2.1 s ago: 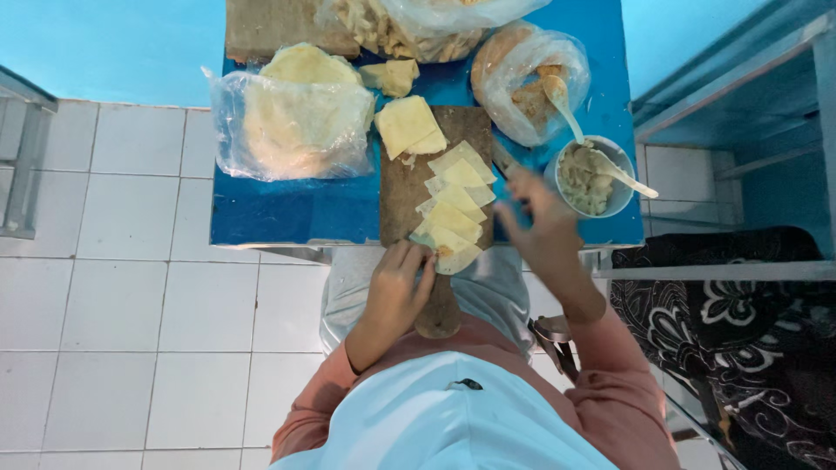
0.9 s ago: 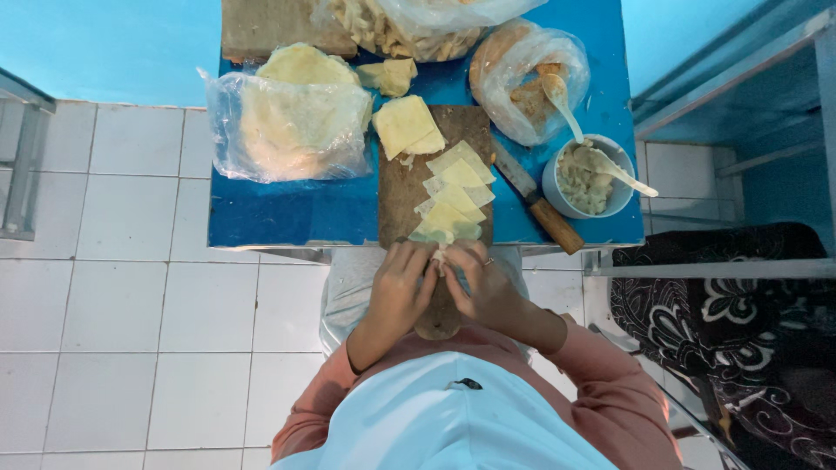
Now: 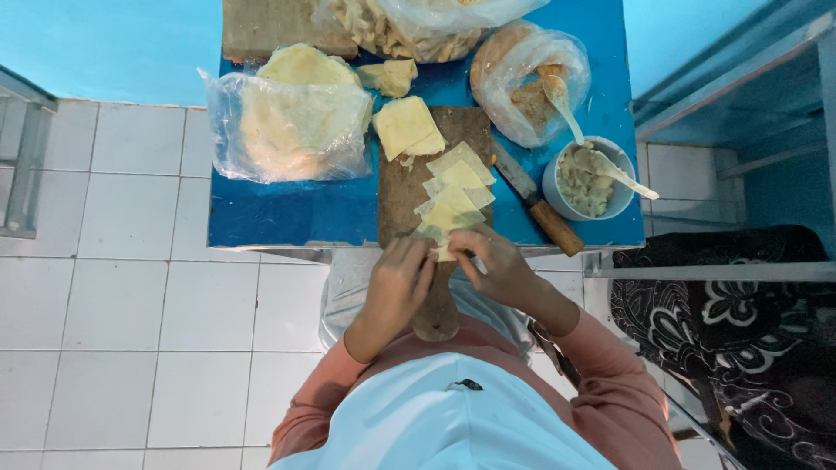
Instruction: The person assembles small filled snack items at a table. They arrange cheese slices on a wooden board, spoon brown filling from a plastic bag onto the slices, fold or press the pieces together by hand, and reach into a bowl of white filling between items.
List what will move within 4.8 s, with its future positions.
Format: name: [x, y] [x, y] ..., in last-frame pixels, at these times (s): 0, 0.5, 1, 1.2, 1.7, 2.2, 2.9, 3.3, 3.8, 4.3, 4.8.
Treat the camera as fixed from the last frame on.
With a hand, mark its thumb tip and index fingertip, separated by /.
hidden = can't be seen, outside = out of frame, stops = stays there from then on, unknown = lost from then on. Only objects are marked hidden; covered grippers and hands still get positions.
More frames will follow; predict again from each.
white plastic spoon: [564, 106] [564, 106] [564, 106] [564, 106] [564, 106] [564, 106] [591, 126] [584, 84] [583, 93] [529, 206] [493, 251]
thin yellow wrapper slice: [443, 252] [448, 260] [447, 282] [450, 284] [485, 302] [471, 243] hidden hidden hidden hidden hidden
left hand: [431, 260]/[432, 249] [434, 269]/[437, 261] [439, 283]/[440, 275] [436, 283]/[437, 273] [477, 305]/[477, 292] [461, 255]/[434, 210] [439, 282]/[423, 251] [436, 282]/[422, 254] [438, 283]/[415, 256] [437, 283]/[418, 271] [437, 289]/[458, 257]
right hand: [451, 253]/[452, 235] [458, 258]/[454, 230] [454, 287]/[449, 268] [457, 277]/[452, 262] [496, 312]/[493, 301] [481, 250]/[471, 194] [595, 156]/[613, 108] [590, 77]/[609, 39] [617, 81]/[641, 51] [588, 204]/[605, 168] [528, 247]/[546, 224]

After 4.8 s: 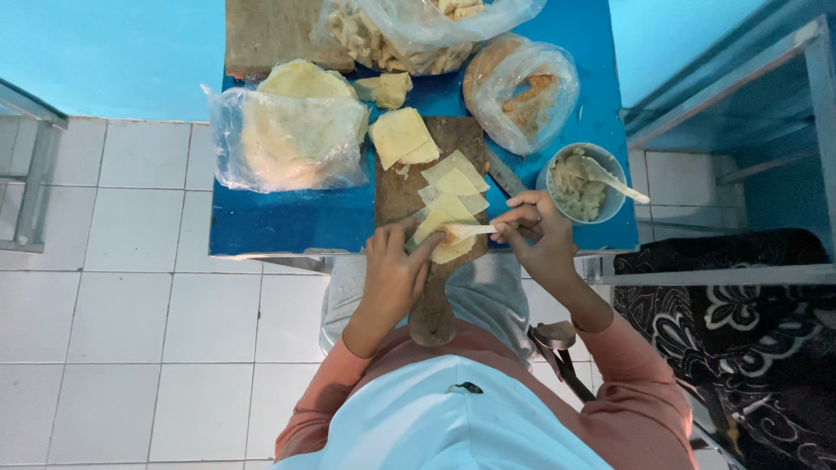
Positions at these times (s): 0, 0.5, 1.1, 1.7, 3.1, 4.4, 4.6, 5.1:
white plastic spoon: [472, 230] [475, 234] [482, 214] [525, 105] stops
thin yellow wrapper slice: [449, 244] [449, 244] [449, 244] [449, 244] [437, 251] [434, 241] [434, 244] [435, 235]
left hand: [425, 262]/[441, 233] [429, 269]/[444, 238] [417, 262]/[424, 235] [423, 258]/[407, 244] [428, 253]/[427, 243] [424, 249]/[426, 240] [428, 257]/[425, 245] [419, 240]/[423, 232]
right hand: [501, 225]/[514, 205] [505, 228]/[519, 212] [517, 211]/[534, 190] [548, 143]/[570, 111] [442, 247]/[454, 225] [447, 240]/[441, 228] [445, 255]/[440, 230] [443, 230]/[433, 209]

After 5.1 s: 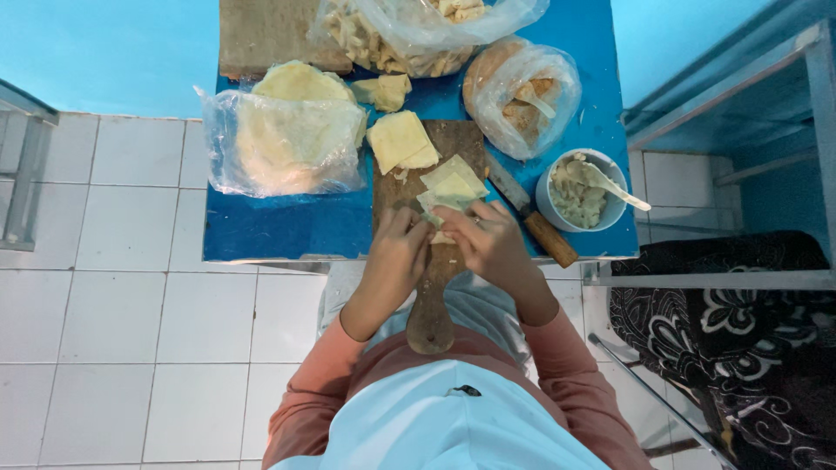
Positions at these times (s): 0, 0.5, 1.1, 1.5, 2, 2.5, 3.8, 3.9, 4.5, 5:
white plastic spoon: [537, 102] [537, 102] [537, 102] [537, 102] [537, 102] [545, 83] [494, 176] [473, 200] [455, 215] [455, 215]
thin yellow wrapper slice: [440, 236] [434, 236] [449, 197] [445, 205] hidden hidden hidden hidden hidden hidden
left hand: [423, 242]/[429, 234] [424, 245]/[421, 233] [427, 216]/[419, 193] [442, 221]/[423, 185] [423, 212]/[410, 189] [432, 230]/[413, 213] [416, 226]/[406, 216] [410, 225]/[407, 214] [410, 240]/[425, 219] [408, 229]/[406, 220]
right hand: [448, 232]/[438, 210] [444, 235]/[433, 211] [457, 199]/[469, 178] [461, 215]/[460, 177] [535, 85]/[550, 41] [554, 88]/[557, 55] [552, 176]/[564, 149] [524, 194]/[535, 168] [503, 221]/[513, 210] [507, 219]/[517, 210]

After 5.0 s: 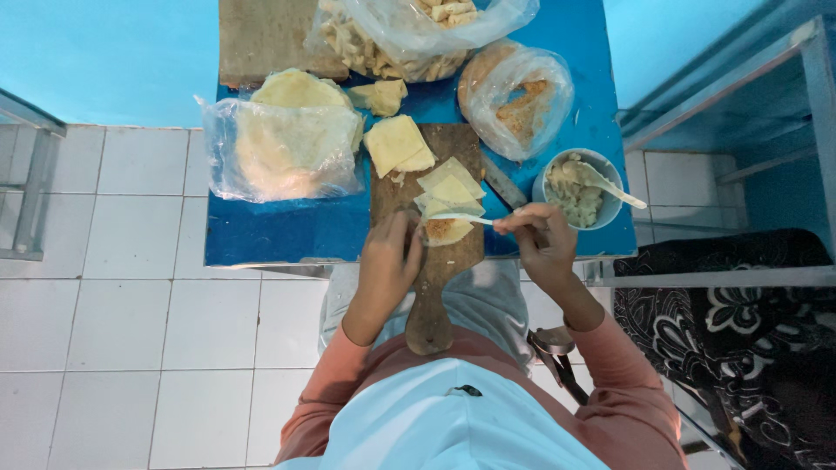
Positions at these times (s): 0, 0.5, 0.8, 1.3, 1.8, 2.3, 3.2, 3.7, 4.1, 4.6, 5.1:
white plastic spoon: [464, 218] [578, 117] stops
thin yellow wrapper slice: [447, 230] [453, 223] [455, 224] [446, 231] [447, 235] [447, 234] [439, 232] [446, 232] [445, 226] [461, 215] [507, 228]
left hand: [418, 232]/[416, 224] [442, 223]/[432, 218] [440, 233]/[442, 226] [437, 240]/[441, 228] [441, 242]/[444, 229] [441, 242]/[442, 232] [436, 239]/[435, 229] [433, 231]/[436, 224] [430, 232]/[432, 217] [432, 208]/[430, 185] [468, 226]/[444, 175]
right hand: [512, 221]/[522, 212] [612, 130]/[640, 114] [520, 191]/[537, 164] [463, 229]/[472, 207] [461, 252]/[462, 221] [454, 242]/[457, 212] [449, 234]/[444, 206] [452, 222]/[443, 205] [453, 228]/[442, 206] [460, 216]/[454, 196] [494, 216]/[493, 162]

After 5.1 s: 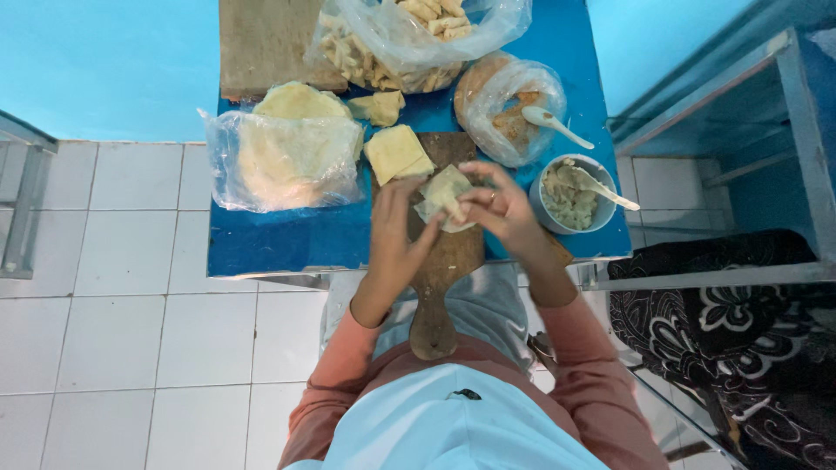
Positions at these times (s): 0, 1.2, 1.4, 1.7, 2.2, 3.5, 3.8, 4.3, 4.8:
white plastic spoon: [556, 125] [564, 49] outside outside outside outside outside stops
thin yellow wrapper slice: [448, 221] [448, 221] [448, 221] [448, 221] [448, 221] [469, 150] [475, 148] stops
left hand: [442, 217]/[423, 178] [425, 175]/[413, 144] [427, 144]/[409, 104] [442, 134]/[414, 99] [437, 125]/[411, 106] [444, 156]/[440, 137] [453, 154]/[454, 140] [458, 158]/[473, 129] [459, 151]/[472, 118]
right hand: [465, 212]/[464, 170] [592, 68]/[598, 11] outside outside outside [652, 15]/outside [534, 100]/[566, 45] [504, 135]/[532, 96] [476, 159]/[505, 99]

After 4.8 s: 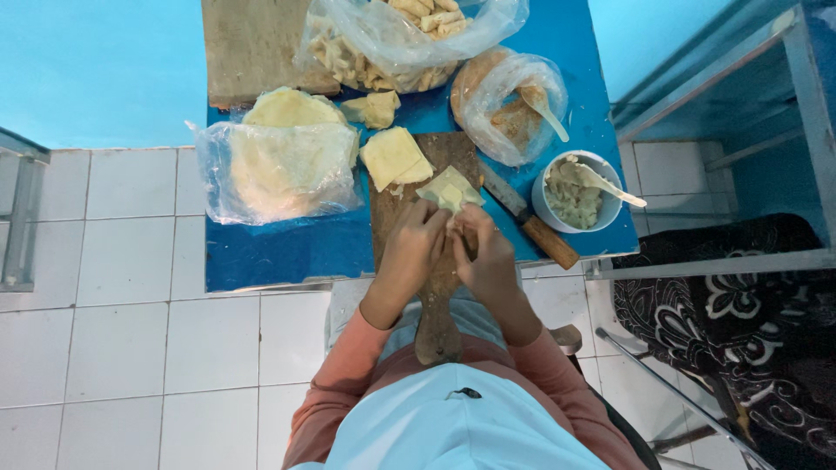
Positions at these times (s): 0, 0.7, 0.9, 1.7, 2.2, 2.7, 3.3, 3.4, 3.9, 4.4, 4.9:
white plastic spoon: [547, 112] [547, 112] [547, 112] [547, 112] [547, 112] [547, 112] [547, 112] [547, 112] [547, 112] [522, 129] [522, 125]
thin yellow wrapper slice: [452, 222] [449, 235] [443, 232] [447, 229] [447, 222] [450, 224] [446, 212] [446, 207] [470, 217] hidden hidden
left hand: [442, 231]/[448, 214] [443, 243]/[444, 231] [443, 249]/[441, 234] [439, 225]/[440, 220] [437, 225]/[439, 219] [437, 220]/[439, 214] [435, 210]/[436, 198] [435, 208]/[436, 195] [448, 220]/[432, 189] [436, 223]/[421, 204] [444, 217]/[425, 199]
right hand: [452, 234]/[465, 206] [456, 248]/[452, 225] [452, 236]/[449, 216] [452, 237]/[453, 218] [452, 222]/[451, 181] [447, 227]/[445, 193] [450, 216]/[444, 186] [452, 206]/[451, 177] [477, 211]/[471, 172] [525, 125]/[534, 90] [534, 125]/[536, 101]

